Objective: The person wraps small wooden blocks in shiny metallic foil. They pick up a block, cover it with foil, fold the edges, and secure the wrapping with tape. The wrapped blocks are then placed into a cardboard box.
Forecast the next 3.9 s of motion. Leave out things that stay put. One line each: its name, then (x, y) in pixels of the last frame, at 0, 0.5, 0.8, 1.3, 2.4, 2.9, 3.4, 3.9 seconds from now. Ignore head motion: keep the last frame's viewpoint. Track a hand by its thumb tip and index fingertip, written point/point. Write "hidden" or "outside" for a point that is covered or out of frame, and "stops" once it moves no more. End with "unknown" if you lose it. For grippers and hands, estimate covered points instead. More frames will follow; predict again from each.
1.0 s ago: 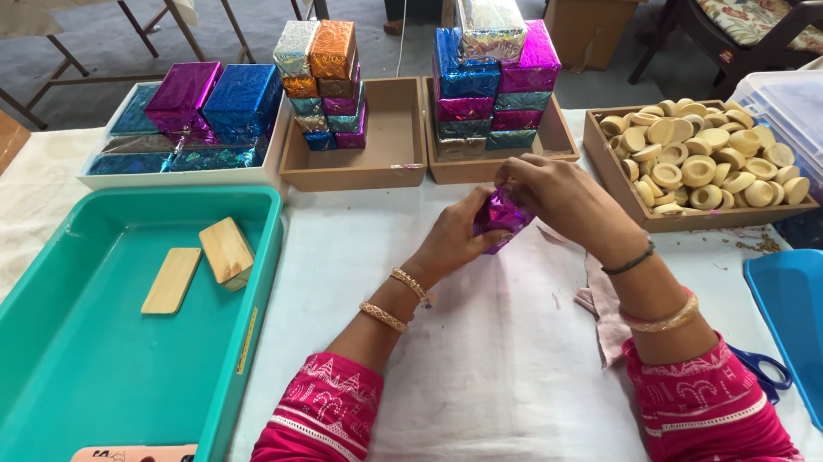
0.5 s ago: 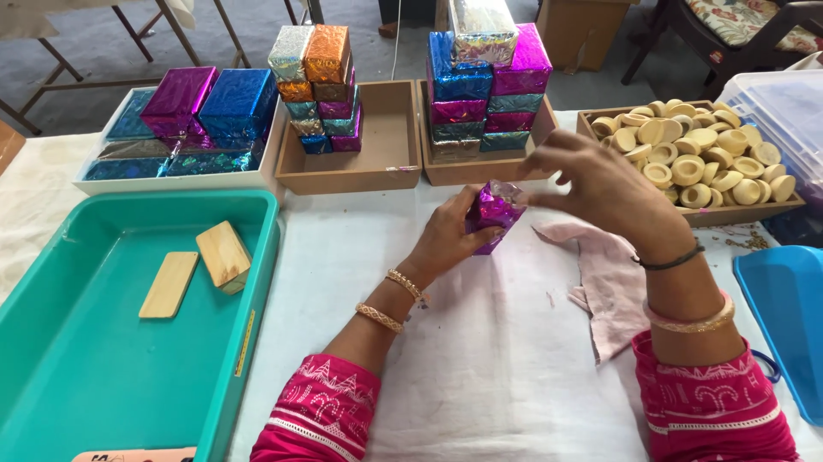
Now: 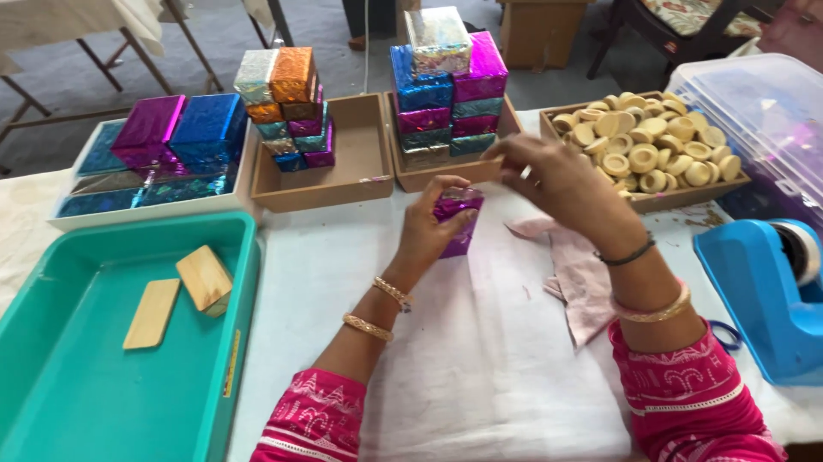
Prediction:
pale pink cloth: (576, 275) (585, 263) (632, 257) (632, 241) stops
blue-handled scissors: (721, 335) (721, 335) (721, 335) (710, 355) (545, 236) (548, 239) (531, 239) (536, 234)
left hand: (478, 213)/(467, 182) (482, 215)/(477, 192) (483, 215)/(475, 198) (484, 218)/(478, 204) (481, 220)/(469, 192) (481, 219)/(469, 190) (484, 221)/(475, 188) (485, 223)/(468, 176)
right hand: (499, 177)/(493, 157) (627, 233)/(613, 225) (665, 247)/(675, 241) (742, 397)/(721, 347) (561, 277)/(545, 231) (543, 275)/(561, 235) (535, 285)/(543, 235) (556, 276)/(546, 229)

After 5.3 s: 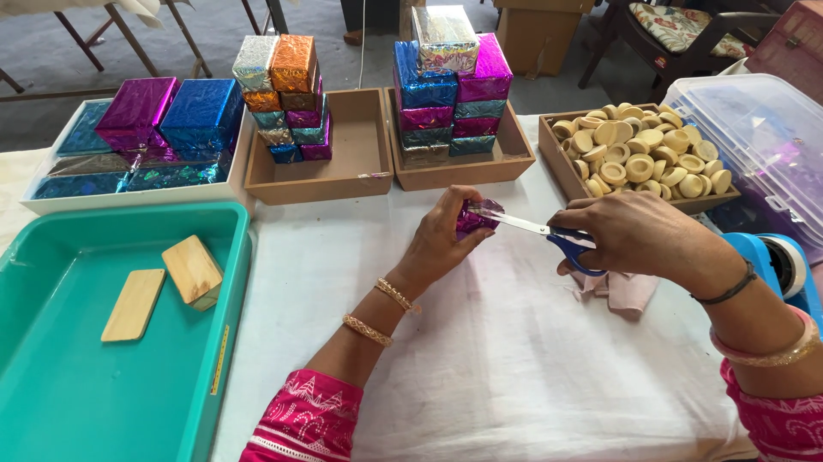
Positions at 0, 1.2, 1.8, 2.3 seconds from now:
magenta foil-wrapped block: (476, 219) (459, 220) stops
blue-handled scissors: (548, 232) (572, 263) (554, 260) (554, 260)
left hand: (495, 231)/(478, 199) (478, 217)/(454, 177) stops
right hand: (561, 279)/(555, 235) (587, 277)/(588, 265) (557, 254)/(557, 256) (531, 200)/(533, 206)

